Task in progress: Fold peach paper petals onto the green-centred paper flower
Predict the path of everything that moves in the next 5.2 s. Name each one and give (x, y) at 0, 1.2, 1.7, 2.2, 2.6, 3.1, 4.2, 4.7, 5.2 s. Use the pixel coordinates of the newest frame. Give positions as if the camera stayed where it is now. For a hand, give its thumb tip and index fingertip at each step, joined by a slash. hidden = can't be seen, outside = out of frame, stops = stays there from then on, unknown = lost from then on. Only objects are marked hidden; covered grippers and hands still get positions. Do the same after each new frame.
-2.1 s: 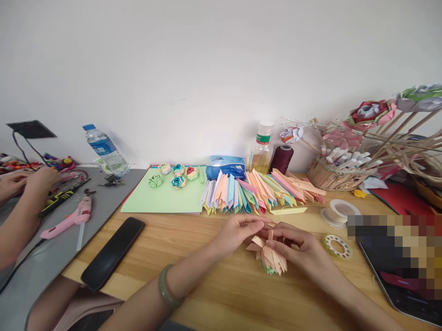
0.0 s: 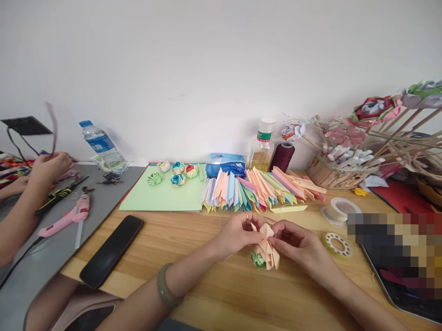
peach paper flower with green centre: (266, 249) (272, 246) (264, 231) (264, 231) (265, 226) (269, 232) (272, 247) (268, 240) (270, 239)
left hand: (268, 238)/(262, 231) (280, 260)/(279, 229) (272, 240)/(267, 218) (278, 247)/(263, 219) (264, 234)/(271, 212) (274, 239)/(269, 224) (273, 248)/(267, 241) (265, 234)/(268, 230) (265, 233)/(270, 227)
right hand: (267, 237)/(271, 240) (283, 236)/(277, 237) (272, 230)/(276, 242) (273, 231)/(277, 244) (281, 220)/(280, 223) (277, 235)/(273, 224) (279, 234)/(274, 233) (271, 234)/(266, 227) (273, 232)/(271, 227)

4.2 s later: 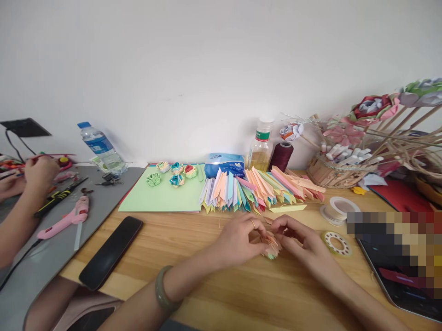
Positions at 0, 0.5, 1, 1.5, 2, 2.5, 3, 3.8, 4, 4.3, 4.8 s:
peach paper flower with green centre: (271, 246) (267, 240) (269, 239) (270, 238) (270, 250) (266, 252) (265, 254) (267, 250) (271, 241) (259, 228) (259, 229)
left hand: (272, 247)/(266, 240) (264, 234)/(267, 229) (264, 232)/(269, 226) (261, 230)/(272, 225) (269, 236)/(264, 231) (269, 237)/(261, 235) (269, 243)/(262, 234) (263, 236)/(264, 229) (275, 261)/(278, 225) (264, 242)/(266, 217) (275, 243)/(264, 220)
right hand: (278, 233)/(273, 233) (269, 233)/(265, 227) (272, 232)/(270, 227) (274, 227)/(277, 231) (269, 232)/(270, 236) (265, 234)/(269, 239) (265, 238)/(265, 238) (273, 236)/(268, 238) (284, 235)/(279, 240) (281, 224)/(276, 229) (270, 228)/(275, 241)

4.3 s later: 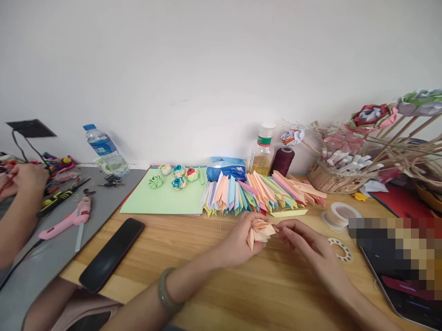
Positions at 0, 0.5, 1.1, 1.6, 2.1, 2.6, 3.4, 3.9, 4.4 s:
peach paper flower with green centre: (260, 233) (261, 233) (260, 233) (264, 238) (272, 249) (267, 253) (267, 256) (265, 255) (271, 240)
left hand: (265, 246)/(268, 222) (276, 248)/(266, 225) (273, 252)/(262, 223) (267, 258)/(268, 233) (272, 247)/(277, 228) (273, 240)/(264, 238) (271, 239)/(260, 236) (269, 239)/(264, 238) (273, 246)/(269, 223)
right hand: (282, 229)/(278, 234) (271, 233)/(276, 246) (270, 234)/(276, 248) (284, 230)/(276, 223) (274, 235)/(268, 230) (270, 235)/(275, 241) (266, 240)/(273, 245) (267, 238)/(268, 242) (287, 234)/(283, 234)

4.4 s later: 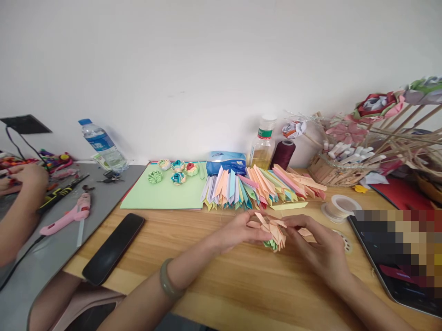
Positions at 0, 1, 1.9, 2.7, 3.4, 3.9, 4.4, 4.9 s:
peach paper flower with green centre: (272, 233) (262, 223) (261, 222) (270, 239) (271, 235) (271, 249) (266, 252) (264, 253)
left hand: (274, 238)/(270, 216) (279, 240)/(266, 210) (276, 237)/(264, 210) (265, 227)/(272, 221) (267, 227)/(272, 224) (274, 232)/(263, 232) (270, 239)/(264, 236) (268, 241)/(264, 235)
right hand: (288, 226)/(284, 226) (275, 225)/(280, 241) (272, 224)/(277, 239) (270, 227)/(267, 226) (274, 228)/(273, 232) (270, 233)/(271, 238) (265, 234)/(267, 237) (264, 237)/(268, 240)

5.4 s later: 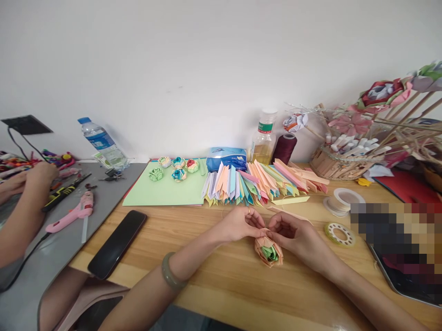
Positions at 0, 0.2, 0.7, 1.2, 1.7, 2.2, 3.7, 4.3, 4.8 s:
peach paper flower with green centre: (269, 249) (270, 252) (274, 234) (263, 222) (263, 220) (259, 218) (274, 242) (268, 244) (270, 246)
left hand: (273, 239)/(265, 228) (273, 239)/(265, 231) (281, 245)/(280, 215) (264, 229)/(267, 211) (276, 235)/(264, 211) (265, 231)/(261, 207) (275, 253)/(282, 248) (270, 229)/(273, 228) (275, 232)/(270, 228)
right hand: (265, 230)/(269, 232) (264, 234)/(265, 233) (284, 229)/(280, 234) (270, 225)/(271, 235) (272, 221)/(275, 233) (271, 220)/(269, 227) (274, 225)/(264, 222) (268, 226)/(271, 220) (269, 229)/(271, 231)

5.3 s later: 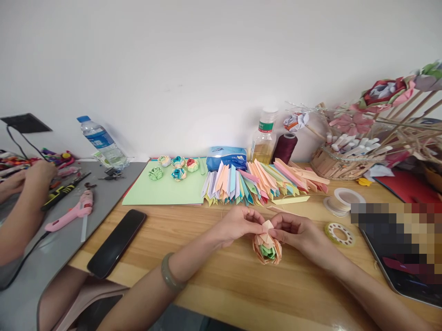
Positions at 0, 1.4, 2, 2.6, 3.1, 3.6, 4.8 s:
peach paper flower with green centre: (267, 246) (263, 219) (261, 218) (269, 224) (269, 225) (270, 231) (270, 234)
left hand: (274, 232)/(266, 227) (269, 230)/(264, 211) (272, 235)/(263, 208) (278, 238)/(273, 215) (267, 219)/(274, 215) (266, 223)/(272, 221) (269, 224)/(269, 224)
right hand: (268, 230)/(269, 232) (271, 223)/(275, 235) (269, 226)/(273, 238) (276, 224)/(268, 215) (273, 224)/(264, 214) (271, 224)/(263, 214) (271, 223)/(272, 224)

